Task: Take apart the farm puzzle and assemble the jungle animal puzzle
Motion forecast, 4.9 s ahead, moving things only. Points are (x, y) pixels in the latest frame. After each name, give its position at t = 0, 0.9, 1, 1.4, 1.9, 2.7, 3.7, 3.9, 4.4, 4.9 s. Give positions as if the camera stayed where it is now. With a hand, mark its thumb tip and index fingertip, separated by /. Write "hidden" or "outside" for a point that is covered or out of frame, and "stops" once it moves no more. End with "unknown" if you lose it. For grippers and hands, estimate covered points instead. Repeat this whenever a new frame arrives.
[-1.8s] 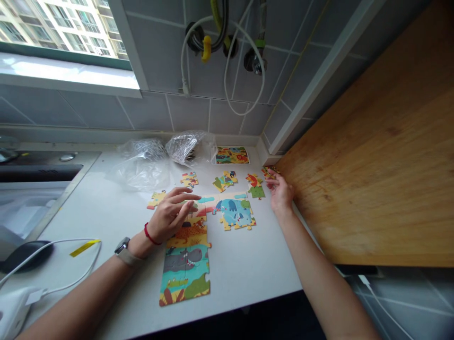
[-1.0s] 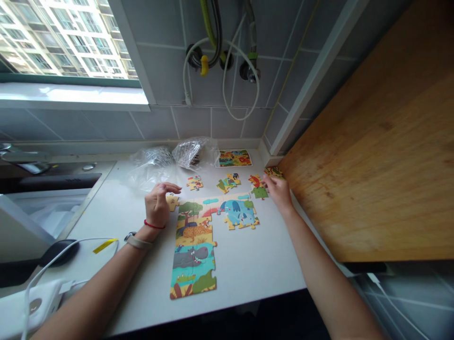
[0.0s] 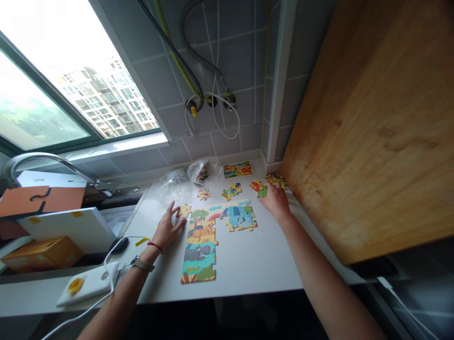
yellow puzzle piece with red and brown pattern: (204, 195) (204, 195) (204, 195) (204, 195) (204, 193) (199, 194) (217, 238) (220, 244) (219, 256) (221, 255)
left hand: (184, 218)/(174, 201) (191, 212)/(191, 208) (196, 207)/(197, 201) (207, 198)/(207, 192) (205, 197)/(202, 187) (198, 193)/(200, 191) (209, 225)/(215, 219) (210, 227)/(216, 221) (204, 221)/(212, 219) (204, 219)/(211, 220)
right hand: (261, 197)/(263, 186) (262, 183)/(259, 184) (264, 183)/(261, 183) (265, 182)/(263, 183) (260, 182)/(260, 184) (260, 183)/(264, 183) (219, 242)/(215, 226) (219, 253)/(215, 233) (221, 248)/(214, 239) (224, 259)/(214, 243)

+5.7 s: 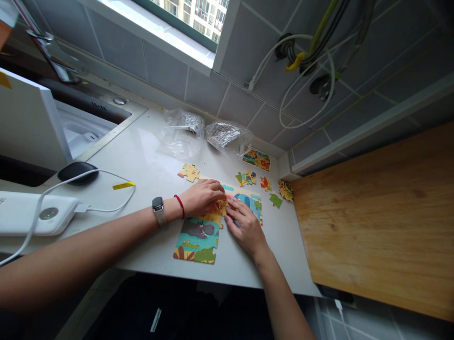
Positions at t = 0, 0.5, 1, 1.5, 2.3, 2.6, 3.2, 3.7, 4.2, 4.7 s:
yellow puzzle piece with red and brown pattern: (223, 207) (225, 209) (230, 213) stops
green and yellow foliage puzzle piece: (242, 178) (242, 178) (242, 178) (242, 178) (242, 178) (242, 178) (242, 178) (243, 179) (246, 182) (241, 221)
left hand: (216, 200)/(226, 201) (216, 204)/(226, 207) (222, 211)/(233, 206) (224, 216)/(232, 210) (225, 213)/(231, 200) (223, 215)/(230, 196) stops
right hand: (228, 216)/(222, 208) (228, 227)/(224, 206) (233, 219)/(234, 205) (234, 218)/(235, 203) (240, 216)/(240, 202) (240, 214)/(240, 202) (265, 189)/(267, 179) (244, 187)/(237, 174) (248, 182)/(247, 174) (248, 210)/(243, 199)

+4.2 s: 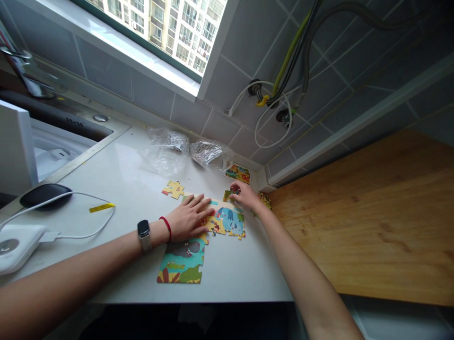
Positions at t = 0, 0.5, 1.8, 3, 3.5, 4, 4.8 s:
green and yellow foliage puzzle piece: (228, 195) (226, 234) (219, 246) (225, 251) (215, 252) (213, 267) (210, 267)
right hand: (230, 195)/(229, 188) (231, 223)/(226, 212) (220, 256)/(219, 245) (227, 261)/(224, 252) (220, 263)/(215, 255) (217, 279)/(214, 268) (207, 285)/(202, 270)

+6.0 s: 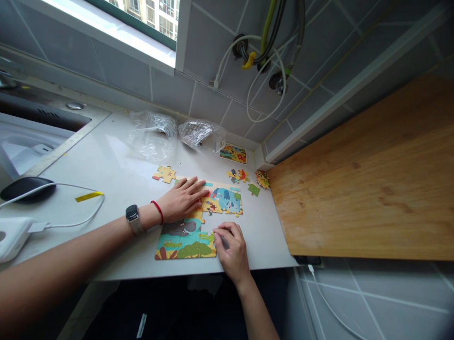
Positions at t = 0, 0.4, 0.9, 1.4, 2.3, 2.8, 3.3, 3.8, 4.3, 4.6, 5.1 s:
yellow toucan puzzle piece: (233, 175) (233, 175) (236, 174) (221, 209) (206, 220) (208, 218) stops
left hand: (201, 203)/(208, 192) (201, 203)/(209, 192) (201, 203)/(208, 192) (201, 203)/(208, 192) (203, 207)/(211, 201) (197, 213)/(205, 219) (198, 213)/(208, 218) (198, 214)/(206, 220) (197, 214)/(206, 221) (198, 214)/(206, 221) (196, 194)/(204, 198)
right hand: (219, 234)/(211, 231) (227, 216)/(220, 214) (230, 179)/(233, 171) (224, 203)/(227, 198) (211, 219)/(208, 212) (209, 223)/(210, 210) (211, 225)/(212, 212) (210, 226)/(211, 213) (209, 226)/(209, 216) (208, 226)/(208, 217) (217, 222)/(212, 224)

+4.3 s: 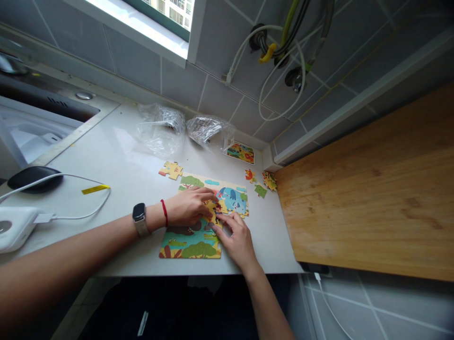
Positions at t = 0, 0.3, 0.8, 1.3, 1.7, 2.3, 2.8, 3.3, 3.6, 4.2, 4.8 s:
pale yellow puzzle piece with red tab: (171, 170) (171, 170) (171, 170) (171, 170) (171, 170) (172, 168) (170, 166) (208, 176) (257, 186) (261, 203) (261, 203)
yellow spotted puzzle piece: (270, 180) (270, 180) (270, 180) (270, 180) (270, 180) (270, 180) (270, 180) (270, 180) (270, 180) (270, 180) (275, 171)
left hand: (203, 214)/(212, 221) (204, 214)/(211, 221) (202, 193)/(211, 198) (193, 166)/(196, 164) (176, 179)/(176, 162) (173, 177)/(169, 164) (168, 176)/(170, 159) (214, 175)/(200, 172) (262, 184)/(252, 184) (271, 192)/(272, 176) (275, 178)/(277, 164)
right hand: (215, 226)/(215, 216) (214, 226)/(214, 217) (224, 223)/(218, 225) (235, 254)/(225, 258) (268, 252)/(259, 255) (279, 251)/(268, 253) (283, 250)/(271, 252) (279, 249)/(268, 252) (278, 250)/(267, 253) (274, 249)/(265, 253) (272, 250)/(263, 254)

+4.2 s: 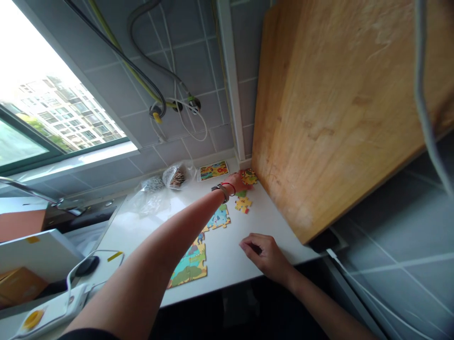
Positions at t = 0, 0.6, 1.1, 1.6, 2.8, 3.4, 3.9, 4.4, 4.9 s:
orange lion puzzle piece: (227, 185) (227, 185) (227, 185) (227, 185) (227, 185) (227, 185) (227, 185) (225, 185) (220, 195)
orange puzzle piece with yellow leaves: hidden hidden hidden (243, 172) (234, 214) (214, 240) (204, 245) stops
yellow spotted puzzle piece: (249, 177) (244, 168) (245, 182) hidden (233, 178) stops
left hand: (250, 188)/(244, 173) (244, 174)/(238, 162) (248, 187)/(249, 184) (243, 175)/(246, 176) (198, 204)/(203, 198) (193, 226)/(201, 208) (189, 225)/(198, 206) (191, 222)/(197, 207) (190, 221)/(196, 206)
right hand: (241, 244)/(241, 252) (240, 245)/(239, 254) (241, 246)/(240, 255) (240, 245)/(240, 254) (248, 237)/(246, 217) (227, 246)/(231, 241) (220, 213)/(225, 212) (222, 191)/(229, 186) (219, 203)/(219, 191)

